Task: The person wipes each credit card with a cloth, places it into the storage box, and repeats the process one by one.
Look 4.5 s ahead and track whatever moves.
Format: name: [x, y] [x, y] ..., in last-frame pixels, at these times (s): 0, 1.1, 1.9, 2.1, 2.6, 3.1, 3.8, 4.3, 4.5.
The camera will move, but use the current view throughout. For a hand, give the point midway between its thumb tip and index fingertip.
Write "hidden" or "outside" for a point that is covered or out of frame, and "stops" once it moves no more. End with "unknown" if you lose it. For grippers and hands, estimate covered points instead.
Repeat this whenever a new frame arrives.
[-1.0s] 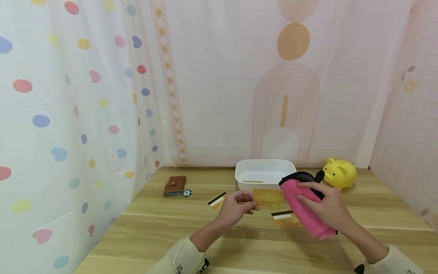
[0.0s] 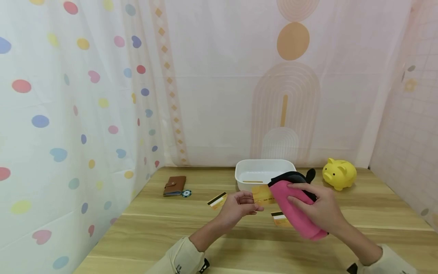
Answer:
pink cloth with black trim: [296, 205] [281, 206] [283, 204] [285, 203] [289, 201] [294, 201] [300, 197] stops
gold credit card: [265, 195] [262, 206] [263, 203] [263, 199] [265, 198] [268, 197] [266, 191] [255, 183] [253, 181]
left hand: [248, 202] [254, 207] [252, 206] [251, 205] [250, 205] [248, 203] [245, 196] [237, 186] [236, 183]
right hand: [278, 193] [263, 196] [267, 194] [268, 193] [272, 192] [277, 190] [282, 188] stops

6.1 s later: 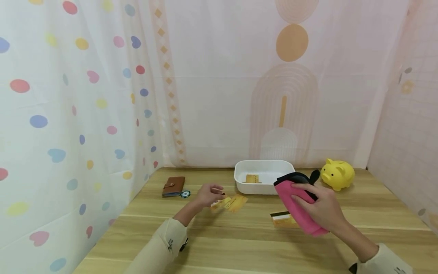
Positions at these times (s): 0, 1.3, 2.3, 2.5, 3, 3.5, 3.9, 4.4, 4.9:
pink cloth with black trim: [299, 203] [297, 207] [295, 206] [295, 206] [295, 207] [293, 208] [289, 209] [292, 208] [292, 207]
gold credit card with black stripe: [220, 203] [220, 201] [221, 202] [221, 202] [222, 201] [230, 195] [245, 191] [254, 189] [258, 193]
left hand: [213, 193] [206, 202] [204, 204] [204, 204] [205, 201] [214, 194] [227, 193] [235, 193] [241, 198]
right hand: [281, 192] [278, 195] [275, 195] [276, 195] [276, 196] [274, 197] [270, 198] [272, 196] [273, 195]

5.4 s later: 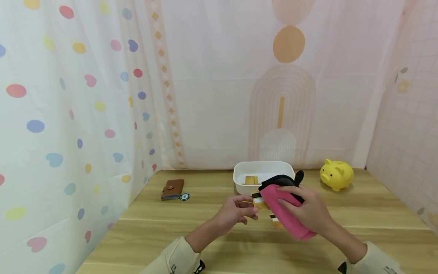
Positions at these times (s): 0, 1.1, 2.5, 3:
pink cloth with black trim: [286, 206] [276, 206] [288, 203] [291, 202]
right hand: [267, 195] [258, 197] [271, 193] [273, 192]

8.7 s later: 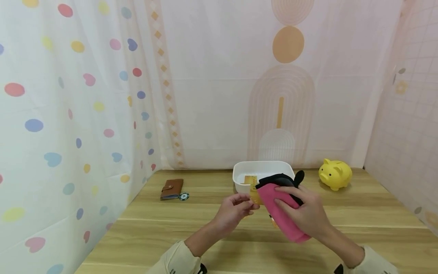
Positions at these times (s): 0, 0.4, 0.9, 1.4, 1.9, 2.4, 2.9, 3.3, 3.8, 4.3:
pink cloth with black trim: [282, 206] [277, 206] [274, 206] [278, 205] [282, 204] [285, 204] [290, 203] [295, 202] [301, 202] [301, 203]
gold credit card with black stripe: [255, 196] [256, 201] [256, 202] [257, 202] [259, 200] [260, 199] [262, 198] [261, 195] [258, 187] [249, 179]
left hand: [244, 200] [247, 202] [248, 205] [246, 206] [245, 205] [243, 206] [241, 204] [239, 200] [237, 192] [233, 182]
right hand: [265, 196] [259, 195] [256, 197] [260, 197] [265, 195] [268, 194] [272, 193] [278, 191] [283, 190] [284, 191]

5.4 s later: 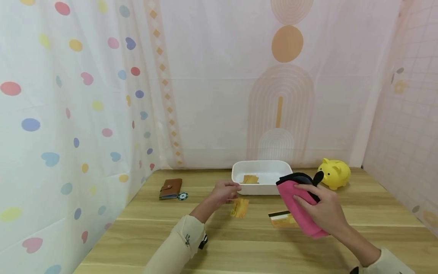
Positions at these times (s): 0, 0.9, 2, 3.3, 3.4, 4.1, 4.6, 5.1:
pink cloth with black trim: [300, 204] [298, 206] [298, 208] [297, 210] [297, 210] [293, 211] [289, 211] [288, 208]
gold credit card: [240, 208] [240, 208] [243, 220] [242, 218] [242, 218] [249, 201] [255, 195] [258, 200]
left hand: [230, 187] [227, 198] [229, 212] [225, 214] [225, 214] [233, 202] [239, 197] [244, 206]
right hand: [283, 192] [280, 194] [279, 196] [278, 198] [278, 198] [274, 199] [270, 199] [269, 196]

